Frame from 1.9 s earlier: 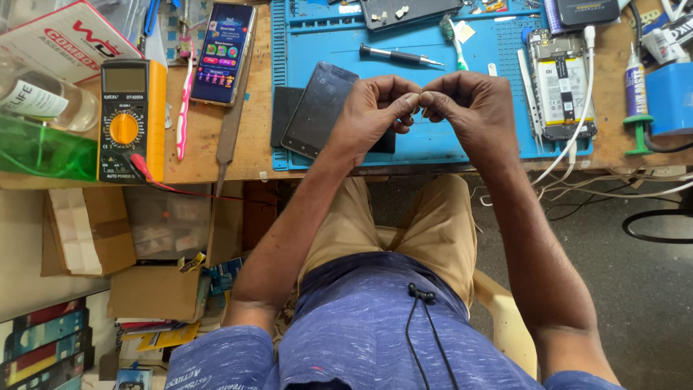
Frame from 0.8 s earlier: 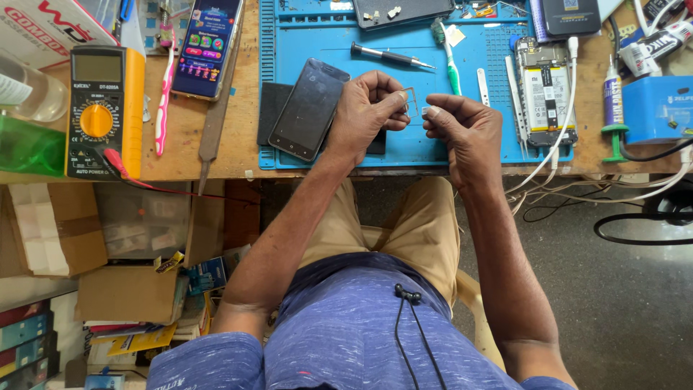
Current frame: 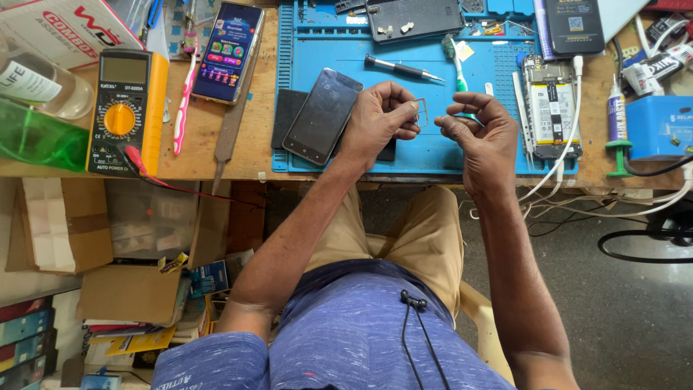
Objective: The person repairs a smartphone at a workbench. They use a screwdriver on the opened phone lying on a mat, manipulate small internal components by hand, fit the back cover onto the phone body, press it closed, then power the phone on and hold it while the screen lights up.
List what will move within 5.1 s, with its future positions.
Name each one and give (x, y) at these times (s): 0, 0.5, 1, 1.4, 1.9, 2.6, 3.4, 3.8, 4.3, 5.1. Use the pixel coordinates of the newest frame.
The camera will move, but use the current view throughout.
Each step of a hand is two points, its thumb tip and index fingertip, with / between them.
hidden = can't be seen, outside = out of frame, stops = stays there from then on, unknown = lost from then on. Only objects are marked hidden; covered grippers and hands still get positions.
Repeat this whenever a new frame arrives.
smartphone with black screen: (322, 116) (322, 116) (322, 116) (322, 116) (334, 108) (363, 116) (351, 108) (358, 116) (362, 119) (363, 120)
small metal SIM tray: (421, 110) (422, 110) (425, 117) (424, 118) (443, 111) (396, 97) (372, 87) (375, 79) hidden hidden
left hand: (416, 103)/(414, 105) (419, 105)/(417, 105) (423, 108)/(423, 107) (427, 107)/(428, 102) (350, 124)/(313, 85) (376, 128)/(364, 115) (339, 98)/(341, 80) (360, 110)/(349, 86) (369, 114)/(354, 94) (370, 110)/(354, 90)
right hand: (443, 121)/(455, 100) (437, 125)/(452, 100) (428, 129)/(441, 87) (431, 127)/(438, 86) (439, 122)/(447, 95) (395, 108)/(395, 77) (376, 89)/(388, 55) (377, 82)/(393, 48) (382, 82)/(399, 49) (392, 79)/(411, 47)

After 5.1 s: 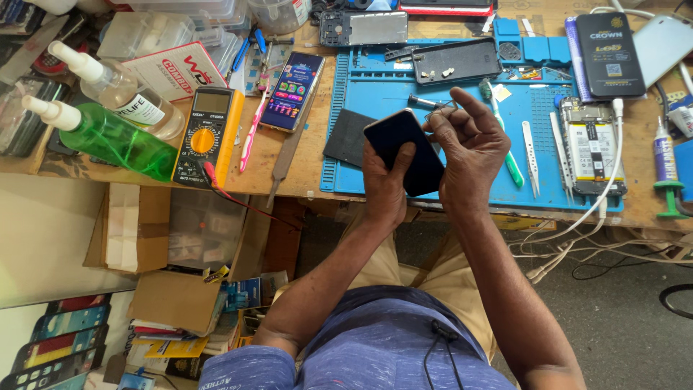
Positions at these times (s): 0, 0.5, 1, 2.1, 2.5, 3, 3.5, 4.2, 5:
smartphone with black screen: (405, 153) (407, 151) (408, 154) (409, 158) (412, 171) (404, 165) (365, 156) (354, 154) (359, 156)
left hand: (412, 145)/(398, 127) (414, 143)/(370, 103) (418, 147)/(377, 109) (411, 148)/(386, 107) (411, 157)/(398, 113) (389, 155)/(386, 125) (329, 153)/(376, 135) stops
right hand: (434, 118)/(453, 92) (442, 119)/(459, 93) (437, 122)/(454, 94) (421, 151)/(428, 122) (439, 136)/(430, 133) (425, 193)/(422, 179) (463, 58)/(452, 67) (452, 81)/(440, 86) (469, 70)/(465, 65)

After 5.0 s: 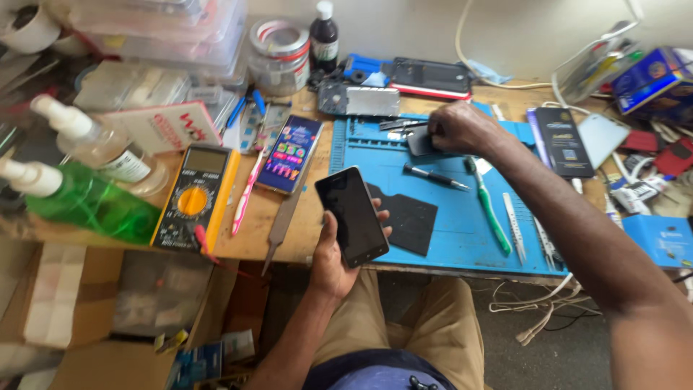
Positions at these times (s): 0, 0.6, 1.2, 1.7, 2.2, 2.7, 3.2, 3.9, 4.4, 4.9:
smartphone with black screen: (352, 217) (354, 224) (349, 215) (393, 175) (409, 173) (405, 175) (404, 177) (398, 171) (400, 175) (405, 190)
black phone case with peacock feather print on back: (427, 140) (427, 140) (444, 136) (425, 157) (392, 165) (386, 169) (384, 164) (372, 161) (373, 160) (383, 176)
left hand: (324, 212)/(361, 192) (327, 219)/(364, 202) (325, 211)/(360, 193) (364, 173)/(392, 168) (366, 164)/(398, 155) (377, 169)/(397, 168) (375, 170)/(395, 171) (369, 169)/(388, 168) (369, 171)/(386, 171) (372, 187)/(339, 152)
right hand: (441, 137)/(437, 133) (434, 75)/(427, 67) (460, 116)/(449, 114) (445, 164)/(443, 157) (432, 186)/(419, 184) (420, 216)/(416, 205) (402, 232)/(436, 184) (401, 244)/(419, 211) (399, 235)/(439, 196) (411, 236)/(446, 196)

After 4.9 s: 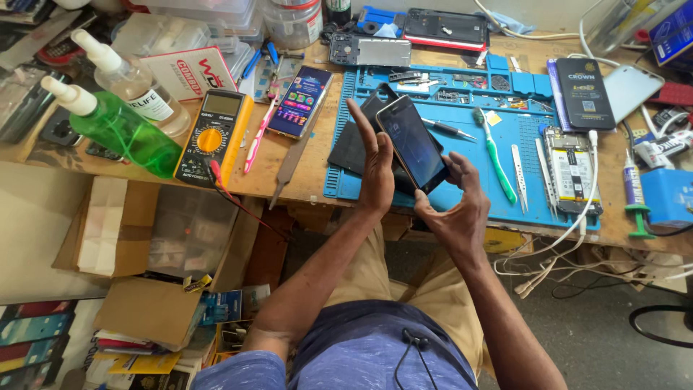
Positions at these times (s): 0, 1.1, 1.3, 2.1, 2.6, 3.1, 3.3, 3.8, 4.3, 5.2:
smartphone with black screen: (413, 144) (405, 139) (409, 143) (410, 147) (390, 160) (413, 156) (416, 157) (421, 158) (436, 162) (431, 176)
black phone case with peacock feather print on back: (381, 114) (405, 139) (409, 143) (410, 147) (390, 160) (413, 156) (416, 157) (421, 151) (438, 153) (439, 173)
left hand: (378, 137)/(350, 105) (382, 147)/(393, 136) (388, 148)/(398, 140) (367, 131)/(382, 130) (334, 122)/(386, 98) (367, 129)/(390, 120) (372, 125)/(393, 112) (395, 143)/(395, 136) (402, 149)/(406, 124) (427, 159)/(417, 123)
right hand: (417, 192)/(455, 151) (430, 180)/(455, 149) (437, 180)/(437, 163) (413, 192)/(421, 175) (385, 221)/(403, 171) (407, 208)/(433, 167) (411, 209)/(437, 170) (439, 166)/(443, 149) (454, 171)/(457, 157) (433, 199)/(448, 173)

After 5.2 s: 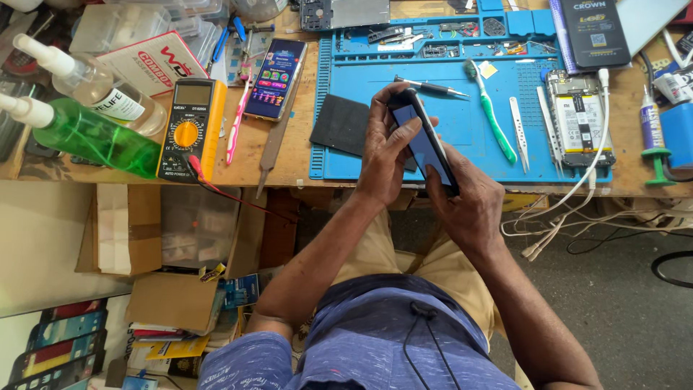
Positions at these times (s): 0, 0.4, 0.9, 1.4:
smartphone with black screen: (423, 143) (465, 155) (495, 200) (538, 245)
black phone case with peacock feather print on back: (431, 139) (465, 155) (495, 200) (538, 245)
left hand: (417, 124)/(403, 86) (438, 76)/(436, 41) outside (452, 51)/(466, 25)
right hand: (427, 167)/(439, 138) (473, 179)/(472, 157) (504, 209)/(511, 192) (536, 275)/(539, 243)

